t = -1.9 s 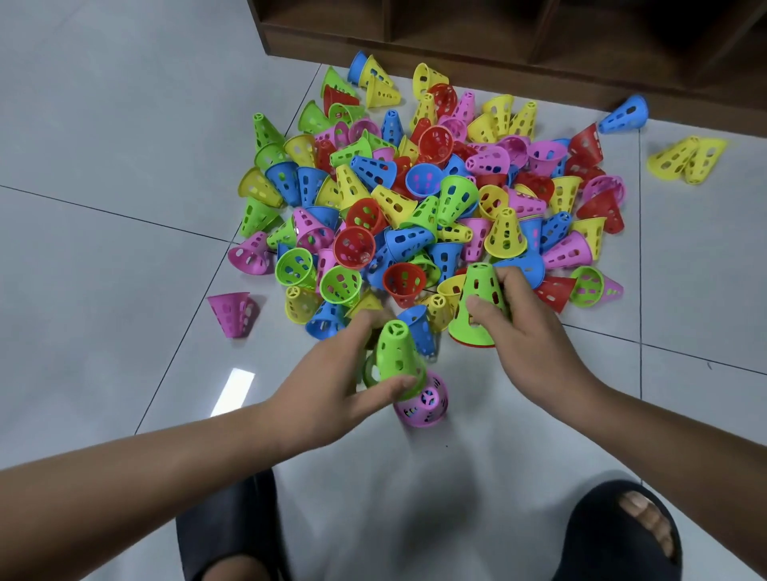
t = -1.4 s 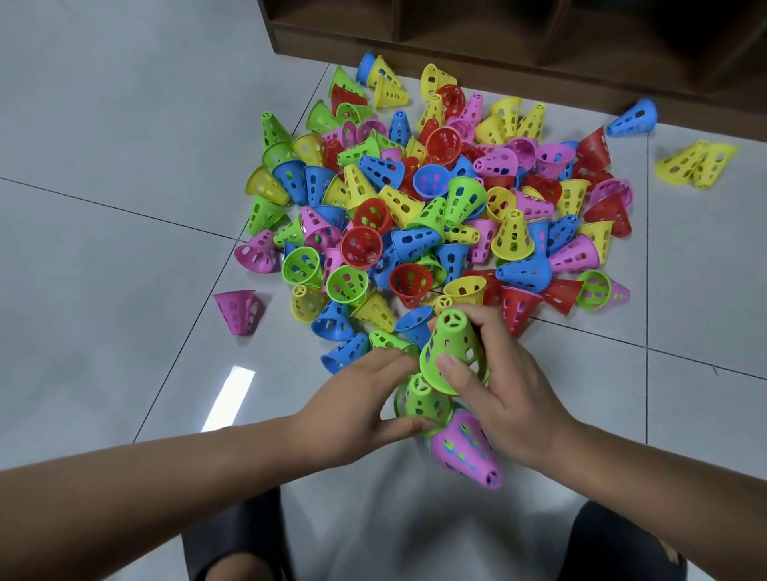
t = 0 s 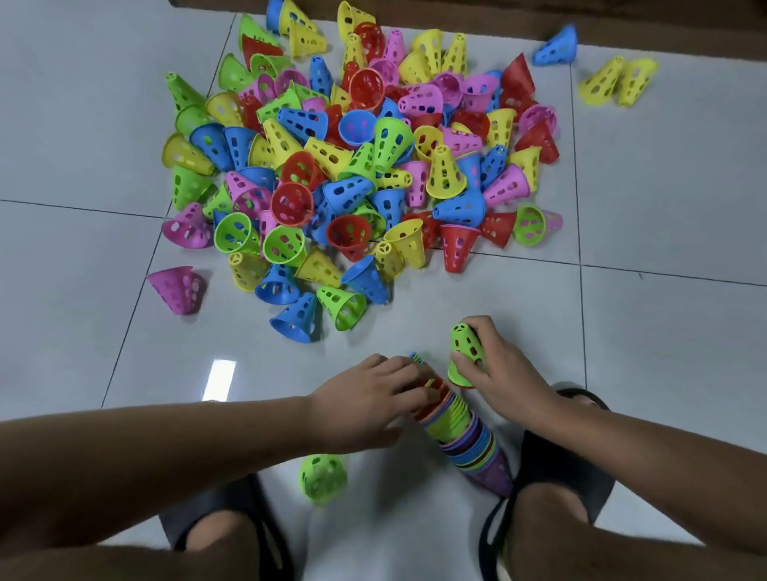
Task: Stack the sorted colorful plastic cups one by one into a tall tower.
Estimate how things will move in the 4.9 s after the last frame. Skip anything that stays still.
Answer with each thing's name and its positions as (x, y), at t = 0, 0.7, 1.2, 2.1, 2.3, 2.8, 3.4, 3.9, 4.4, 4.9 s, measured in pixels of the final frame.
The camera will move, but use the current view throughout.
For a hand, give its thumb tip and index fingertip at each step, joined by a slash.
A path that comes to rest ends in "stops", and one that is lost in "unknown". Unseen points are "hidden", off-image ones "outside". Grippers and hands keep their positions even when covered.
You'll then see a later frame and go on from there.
stack of multicolored cups: (461, 434) (449, 430) (448, 422) (449, 412) (445, 407) (438, 404) (437, 415) (436, 417) (435, 397) (407, 315)
green perforated cup: (465, 353) (519, 389) (512, 400) (520, 399) (528, 387) (530, 400) (515, 421) (512, 419) (513, 397) (477, 311)
red perforated cup: hidden hidden (449, 435) (503, 426) (509, 414) (513, 427) (501, 441) (497, 440) (496, 416) (462, 349)
left hand: (395, 432)/(429, 389) (442, 464)/(474, 419) (440, 460)/(476, 402) (455, 454)/(478, 396) (486, 466)/(505, 404) (469, 441)/(477, 405) (415, 426)/(416, 366) (421, 435)/(421, 381) (425, 423)/(417, 367) (413, 356)/(396, 307)
right hand: (454, 354)/(463, 334) (513, 378)/(518, 373) (505, 389)/(515, 388) (515, 387)/(526, 393) (523, 374)/(529, 378) (522, 389)/(528, 397) (507, 403)/(511, 411) (507, 401)/(511, 410) (517, 373)/(515, 388) (477, 289)/(485, 292)

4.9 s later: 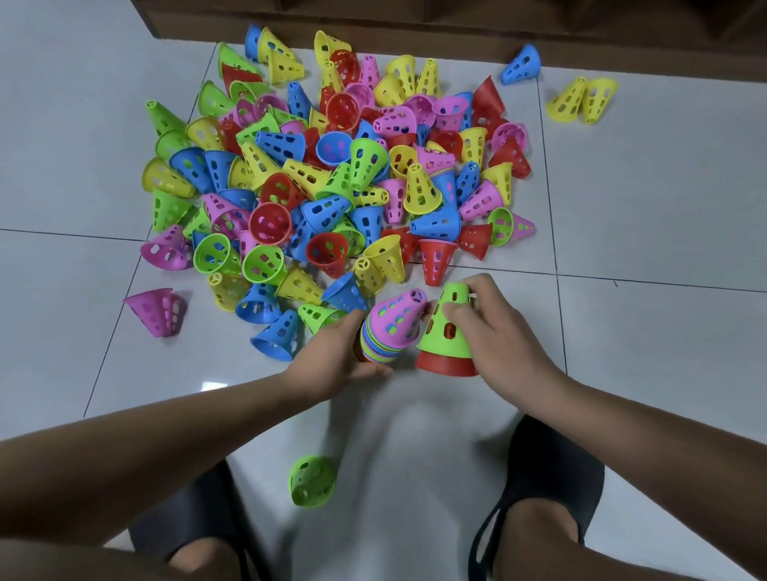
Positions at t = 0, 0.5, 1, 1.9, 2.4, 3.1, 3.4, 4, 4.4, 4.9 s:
stack of multicolored cups: (387, 329) (368, 336) stops
green perforated cup: (313, 482) (313, 482) (315, 481) (351, 314) (360, 321) (358, 322) (358, 322) hidden hidden hidden
green perforated cup: (449, 323) (405, 324) (356, 323) (358, 354) hidden hidden hidden hidden hidden hidden
red perforated cup: (447, 362) (377, 579) (377, 579) (377, 579) outside (355, 464) (353, 389) (368, 320) (354, 324) (354, 324)
pink perforated cup: (156, 311) (156, 311) (156, 311) (156, 311) (156, 311) (156, 311) (156, 311) (166, 330) (202, 263) (329, 257)
left hand: (393, 371)/(376, 322) (340, 373)/(330, 348) (314, 504)/(330, 461) (368, 336)/(348, 284) (364, 338)/(349, 287) (250, 352)/(246, 325) (176, 334)/(169, 307) (166, 320)/(158, 307) (189, 273)/(177, 284) (292, 270)/(300, 277)
right hand: (449, 301)/(457, 304) (400, 314)/(410, 302) (353, 329)/(353, 289) outside/(378, 563) outside (375, 488)/(361, 490) (374, 388)/(371, 376) (387, 305)/(390, 300) (395, 299)/(396, 293) (392, 263)/(380, 239)

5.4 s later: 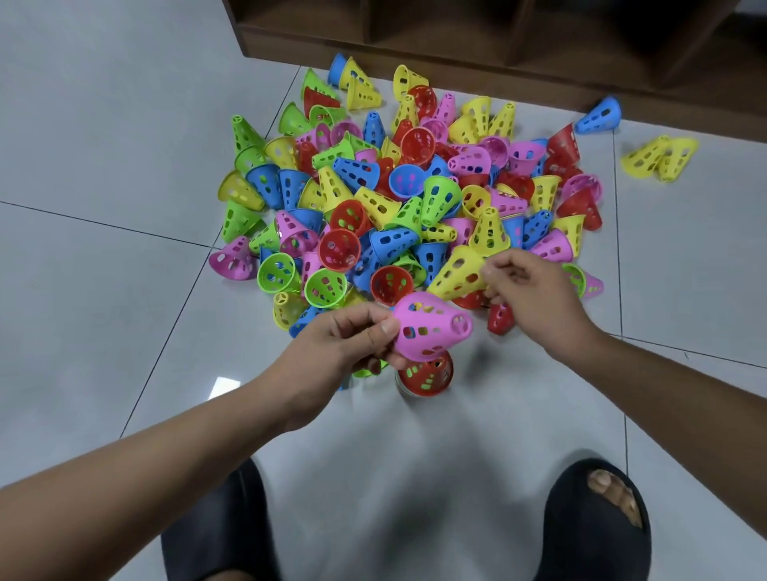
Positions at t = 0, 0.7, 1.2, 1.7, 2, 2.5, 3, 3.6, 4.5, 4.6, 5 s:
pink perforated cup: (429, 326) (410, 373) hidden hidden hidden hidden hidden hidden hidden hidden hidden
yellow perforated cup: (459, 274) (442, 359) (425, 366) (425, 366) (425, 366) (425, 366) hidden hidden hidden hidden hidden
red perforated cup: (500, 317) (500, 317) (507, 307) (489, 330) (486, 331) (488, 281) (441, 343) (434, 368) stops
blue perforated cup: hidden hidden (334, 362) (328, 363) (324, 361) (387, 299) (423, 373) hidden hidden hidden hidden
green perforated cup: (369, 368) (369, 368) (369, 368) (369, 368) (369, 368) (369, 368) (369, 368) (369, 368) (337, 382) (339, 387) (385, 328)
red perforated cup: (465, 288) (465, 288) (465, 288) (465, 288) (465, 288) (465, 288) (465, 288) (465, 288) (473, 352) (475, 367) (490, 338)
left hand: (390, 323)/(396, 343) (382, 366)/(384, 374) (347, 381)/(348, 340) (337, 385)/(328, 348) (329, 387)/(324, 347) (406, 323)/(388, 269) (439, 389)/(438, 337) (362, 380)/(366, 331) (346, 399)/(347, 359) (350, 395)/(348, 360) (402, 321)/(391, 292)
right hand: (486, 271)/(483, 275) (468, 338)/(464, 352) (519, 314)/(521, 288) (504, 332)/(512, 336) (496, 331)/(505, 341) (517, 286)/(499, 287) (473, 334)/(456, 345) (472, 340)/(470, 348) (462, 353)/(486, 338) (463, 373)/(482, 345) (487, 333)/(483, 341)

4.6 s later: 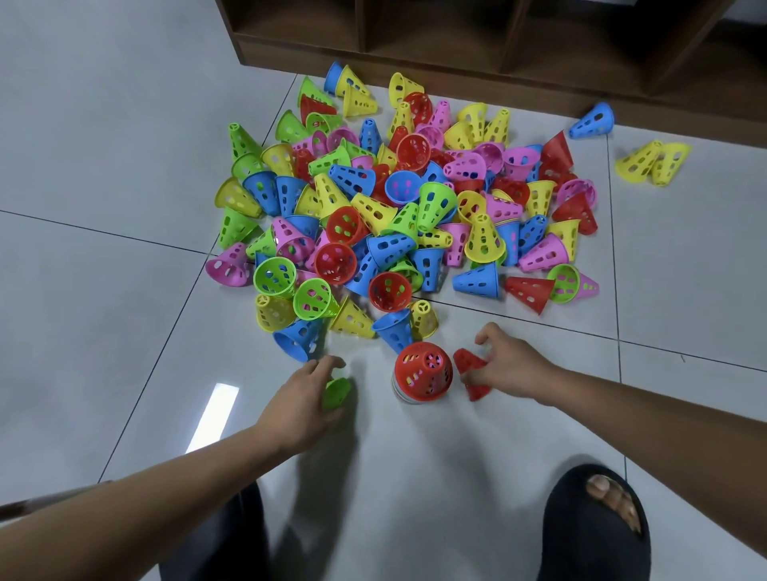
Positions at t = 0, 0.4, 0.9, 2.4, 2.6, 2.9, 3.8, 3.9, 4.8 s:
stack of multicolored cups: (421, 377) (421, 377) (421, 377) (523, 387) (566, 389) (609, 393) (698, 402) stops
green perforated cup: (336, 393) (385, 338) (459, 364) hidden hidden hidden hidden hidden hidden
red perforated cup: (472, 373) (486, 343) (475, 315) (547, 380) (599, 381) (653, 384) outside outside hidden
left hand: (347, 401)/(345, 366) (397, 327)/(386, 298) (435, 356)/(429, 320) (525, 346)/(516, 364) (571, 349)/(559, 365) (620, 348)/(609, 361) (621, 370)/(613, 371) (573, 355)/(571, 355) (310, 319)/(315, 290)
right hand: (460, 378)/(479, 350) (483, 338)/(479, 346) (474, 311)/(467, 312) (511, 415)/(521, 369) (557, 410)/(563, 379) (597, 416)/(604, 389) (621, 433)/(625, 438) (612, 418)/(615, 419) (439, 336)/(432, 311)

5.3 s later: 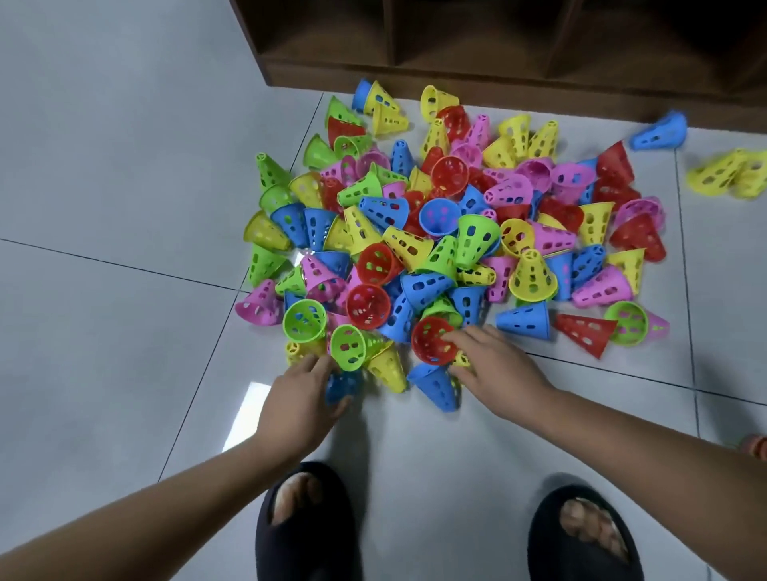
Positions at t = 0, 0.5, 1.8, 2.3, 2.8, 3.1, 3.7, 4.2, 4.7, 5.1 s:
blue perforated cup: (343, 386) (407, 406) (478, 397) (465, 403) hidden hidden hidden hidden hidden hidden
yellow perforated cup: (463, 358) (501, 383) (530, 381) (491, 392) (480, 381) (490, 383) (490, 383) (490, 383) hidden hidden
blue perforated cup: (434, 386) (434, 386) (434, 386) (434, 386) (434, 386) (401, 373) (405, 376) (438, 371) (497, 378) (491, 389)
blue perforated cup: (525, 321) (525, 321) (525, 321) (525, 321) (525, 321) (525, 321) (522, 330) (526, 334) (545, 342) (534, 361)
yellow perforated cup: (387, 368) (387, 368) (387, 368) (387, 368) (387, 368) (387, 368) (387, 368) (387, 368) (382, 389) (378, 404)
red perforated cup: (587, 333) (587, 333) (587, 333) (587, 333) (587, 333) (587, 333) (587, 333) (587, 333) (587, 333) (562, 356)
left hand: (349, 405)/(335, 379) (410, 427)/(408, 394) (472, 411)/(477, 382) (462, 413)/(461, 382) (391, 427)/(419, 396) (388, 429)/(416, 388) (384, 400)/(419, 366) (435, 385)/(446, 351) (505, 392)/(503, 352) (490, 408)/(497, 373)
right hand: (450, 364)/(443, 329) (503, 388)/(510, 363) (541, 383)/(548, 353) (502, 404)/(501, 377) (487, 393)/(480, 369) (490, 378)/(493, 348) (539, 353)/(541, 311) (535, 344)/(535, 327) (563, 341)/(567, 336) (558, 358)/(547, 355)

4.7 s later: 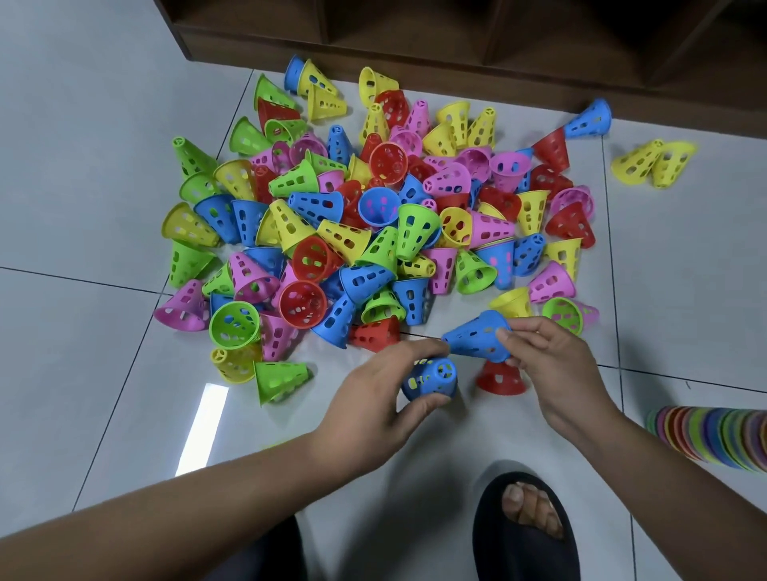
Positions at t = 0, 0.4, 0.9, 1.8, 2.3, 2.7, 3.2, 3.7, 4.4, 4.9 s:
blue perforated cup: (479, 337) (466, 359) (393, 419) (393, 419) (393, 419) (393, 419) (393, 419) (330, 427) (371, 362) (431, 397)
yellow perforated cup: (308, 409) (309, 417) (311, 428) (328, 392) (433, 385) (424, 395) hidden hidden hidden hidden
red perforated cup: (500, 377) (488, 375) (476, 373) (464, 368) (466, 373) (470, 350) (425, 390) (425, 390) (425, 390) hidden
yellow perforated cup: (513, 304) (513, 304) (513, 304) (513, 304) (513, 304) (513, 304) (513, 304) (509, 311) (502, 332) (476, 355)
pink perforated cup: (551, 283) (551, 283) (551, 283) (551, 283) (551, 283) (551, 283) (551, 283) (550, 279) (532, 292) (512, 312)
nested green and pink cups: (568, 316) (568, 316) (568, 316) (568, 316) (568, 316) (568, 316) (568, 316) (589, 316) (573, 327) (565, 333)
left hand: (442, 390)/(439, 349) (432, 403)/(438, 367) (330, 446)/(334, 400) (341, 415)/(346, 365) (441, 401)/(452, 364) (422, 411)/(428, 377) (371, 449)/(377, 400) (319, 440)/(344, 418) (388, 373)/(372, 339) (439, 416)/(428, 369)
right hand: (500, 332)/(503, 327) (495, 350)/(484, 347) (482, 369)/(478, 360) (461, 345)/(488, 332) (460, 355)/(470, 346) (476, 340)/(484, 320) (428, 406)/(423, 376) (504, 320)/(518, 281) (504, 341)/(517, 312) (476, 370)/(480, 331)

